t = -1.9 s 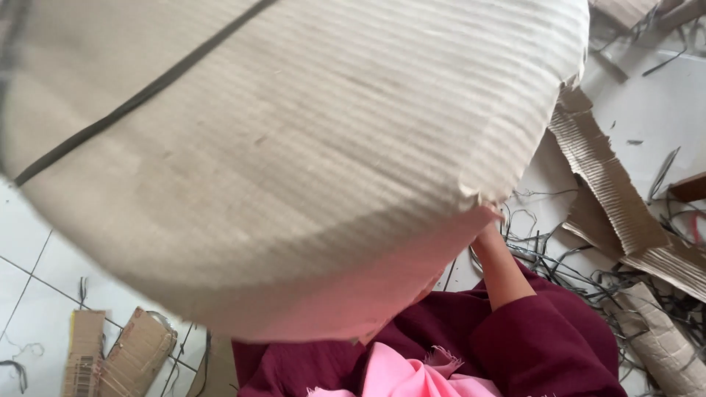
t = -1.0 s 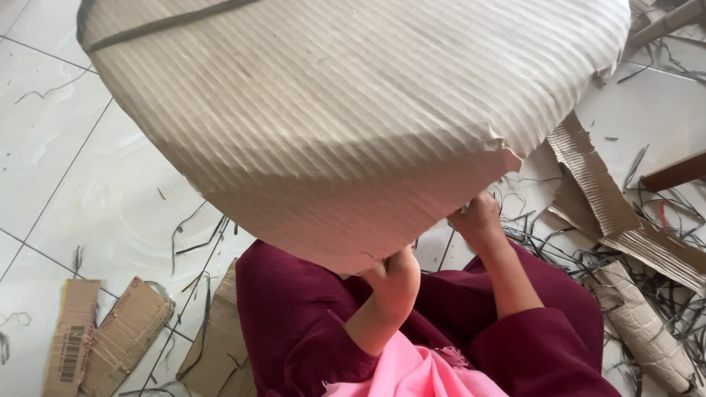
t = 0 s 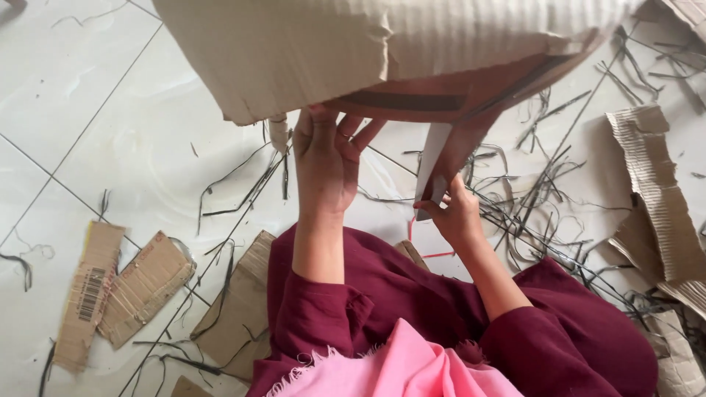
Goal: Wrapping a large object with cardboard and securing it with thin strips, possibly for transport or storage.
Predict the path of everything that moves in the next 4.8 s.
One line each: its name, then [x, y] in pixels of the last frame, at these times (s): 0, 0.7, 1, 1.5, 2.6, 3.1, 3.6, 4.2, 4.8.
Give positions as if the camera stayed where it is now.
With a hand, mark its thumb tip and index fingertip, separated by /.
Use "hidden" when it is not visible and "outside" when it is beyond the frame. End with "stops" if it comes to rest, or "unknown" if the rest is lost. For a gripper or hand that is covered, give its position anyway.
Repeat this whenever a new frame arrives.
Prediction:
wooden chair wrapped in cardboard: [386, 50] [396, 75] [367, 75] [401, 91] [487, 99] [415, 60] [448, 44] stops
folded cardboard sleeve: [675, 353] [675, 353] [675, 353] [675, 353] [675, 353] [675, 353] [675, 353] outside outside
left hand: [315, 106]/[334, 93] [339, 145]/[330, 119] [468, 183]/[445, 152] [480, 182]/[433, 198] [504, 209]/[496, 192] [497, 223]/[489, 199] outside [657, 388]/[656, 383] [602, 347]/[617, 337]
right hand: [411, 204]/[438, 176] [417, 203]/[437, 182] [606, 126]/[629, 164] outside/[664, 6] outside [587, 311]/[600, 295] [615, 362]/[627, 355] [593, 348]/[634, 324] [666, 371]/[677, 354]

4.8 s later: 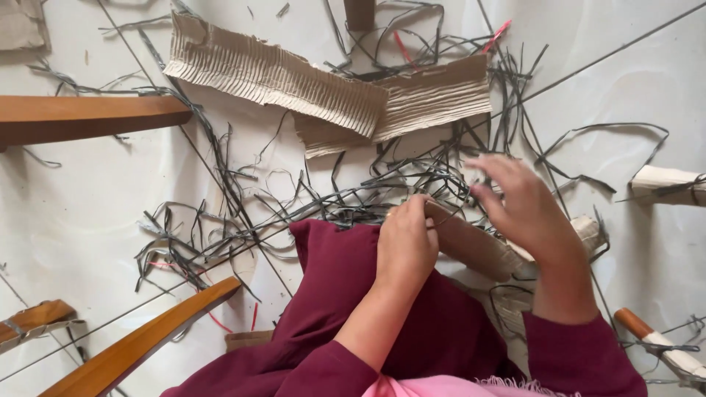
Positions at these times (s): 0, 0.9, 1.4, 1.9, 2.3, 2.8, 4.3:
corrugated cardboard strip: [419, 101] [395, 170] [379, 176] [426, 214] [408, 164] [411, 152] [417, 146]
folded cardboard sleeve: [552, 229] [552, 229] [509, 222] [512, 230] [468, 256] [469, 257] [507, 239]
small folded cardboard piece: [469, 240] hidden hidden hidden hidden [478, 252] [478, 252]
dark gray plastic string: [607, 126] [607, 126] [607, 126] [607, 126] [607, 126] [607, 126] [557, 135]
left hand: [431, 224]/[430, 202] [410, 198]/[373, 173] [379, 201]/[396, 166] [457, 220]/[420, 170] [419, 221]/[401, 170] [415, 224]/[399, 174] [407, 232]/[410, 191]
right hand: [476, 190]/[466, 165] [445, 267]/[437, 243] [445, 215]/[448, 185] [459, 229]/[469, 189] [480, 224]/[481, 207] [499, 188]/[512, 205] [515, 153]/[523, 157]

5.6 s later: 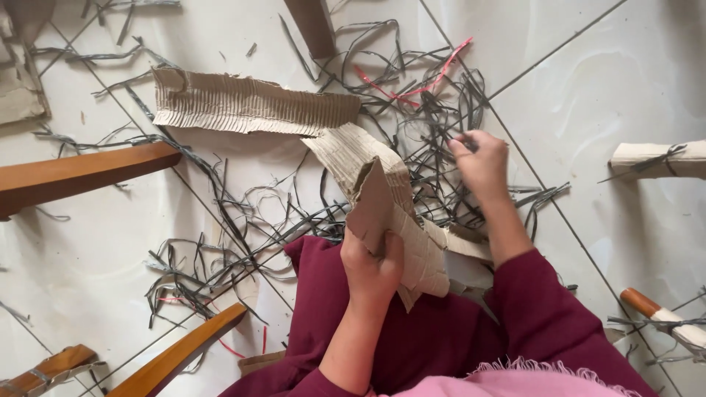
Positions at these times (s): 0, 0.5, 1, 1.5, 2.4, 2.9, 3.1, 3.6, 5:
corrugated cardboard strip: [362, 165] [355, 172] [291, 229] [274, 280] outside outside outside stops
folded cardboard sleeve: [395, 229] [384, 227] [364, 289] [357, 319] [333, 368] outside outside outside outside
small folded cardboard piece: [463, 243] [463, 243] [463, 243] [463, 243] [432, 282] [366, 350] [299, 362] outside hidden
dark gray plastic string: [461, 139] [550, 145] [515, 169] [394, 193] [439, 224] [206, 394] [218, 320] [259, 285] outside
left hand: [387, 233]/[382, 210] [380, 234]/[376, 227] [330, 287]/[317, 258] [328, 316]/[322, 298] [318, 382]/[316, 370] outside outside outside outside
right hand: [448, 144]/[453, 140] [537, 138]/[528, 148] [490, 166]/[493, 160] [400, 190]/[391, 184] [451, 208]/[438, 214] [219, 360]/[204, 374] [220, 305]/[224, 298] [264, 274]/[264, 268] outside

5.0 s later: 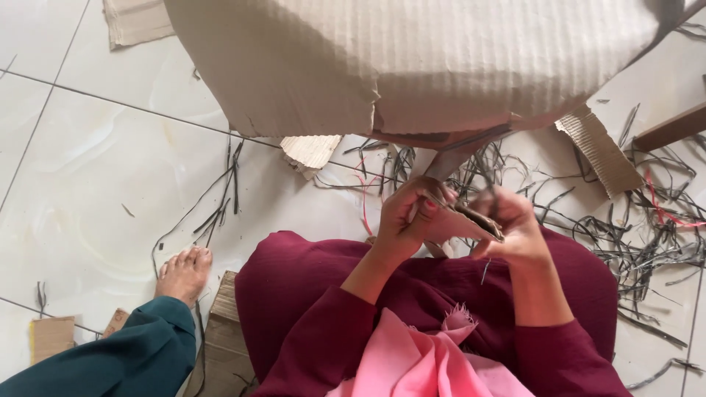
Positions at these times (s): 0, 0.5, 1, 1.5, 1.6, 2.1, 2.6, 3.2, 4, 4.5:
folded cardboard sleeve: [455, 221] [458, 220] [429, 178] [435, 174] [436, 174] [434, 182] [432, 183] [415, 185] [415, 162] [407, 155]
dark gray plastic string: [485, 182] [476, 183] [501, 160] [493, 164] [493, 163] [514, 153] [472, 175] [391, 186] [446, 178] [455, 202]
left hand: [436, 199]/[441, 208] [430, 201]/[429, 201] [407, 162]/[407, 162] [417, 159]/[424, 183] [417, 160]/[434, 167] [411, 160]/[419, 177] [415, 158]/[433, 149] [416, 162]/[402, 158] [430, 181]/[432, 169] [409, 214]/[443, 180]
right hand: [468, 261]/[473, 221] [461, 276]/[461, 217] [478, 156]/[498, 140] [475, 147]/[469, 149] [483, 147]/[474, 160] [517, 160]/[512, 142] [466, 193]/[453, 154] [423, 180]/[452, 146] [450, 182]/[460, 203] [412, 221]/[405, 231]

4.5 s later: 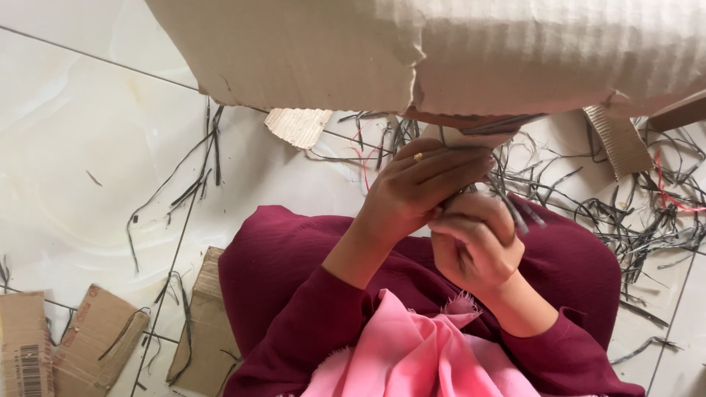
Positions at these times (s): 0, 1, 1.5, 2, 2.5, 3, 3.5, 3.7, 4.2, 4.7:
folded cardboard sleeve: [469, 141] [459, 147] [459, 147] [459, 147] [459, 147] [454, 160] [453, 151] stops
dark gray plastic string: [499, 193] [466, 166] [465, 164] [457, 167] [444, 160] [469, 151] [467, 148] [479, 158] [464, 159] [453, 145]
left hand: [450, 208]/[486, 166] [463, 160]/[474, 142] [443, 172]/[442, 182] [452, 194]/[445, 181] [421, 135]/[434, 137] [425, 130]/[435, 128] [459, 159]/[450, 141] [458, 165]/[456, 151] [457, 172]/[459, 155] [459, 169]/[446, 140]
right hand: [439, 207]/[431, 219] [485, 159]/[480, 160] [488, 178]/[481, 173] [473, 179]/[472, 173] [438, 189]/[440, 191] [496, 171]/[493, 176] [493, 169]/[497, 182] [467, 189]/[479, 203] [465, 155]/[476, 170] [474, 154]/[466, 156]

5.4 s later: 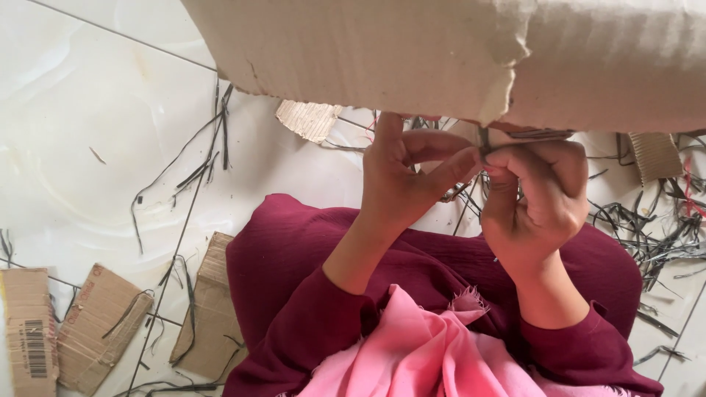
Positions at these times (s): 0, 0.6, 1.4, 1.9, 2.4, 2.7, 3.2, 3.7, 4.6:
dark gray plastic string: hidden hidden hidden [463, 190] [526, 176] [529, 167] [521, 149] [559, 136] [492, 173]
left hand: [474, 165]/[430, 129] [468, 179]/[431, 137] [420, 194]/[419, 164] [429, 212]/[429, 192] [437, 208]/[432, 185] [433, 186]/[430, 189] [417, 160]/[426, 131] [454, 165]/[458, 121] [496, 205]/[489, 192]
right hand: [494, 155]/[491, 156] [481, 161]/[488, 164] [525, 203]/[526, 183] [463, 201]/[474, 194] [526, 162]/[530, 158] [534, 144]/[542, 140] [523, 157]/[516, 142] [559, 148]/[568, 131] [495, 248]/[482, 223]

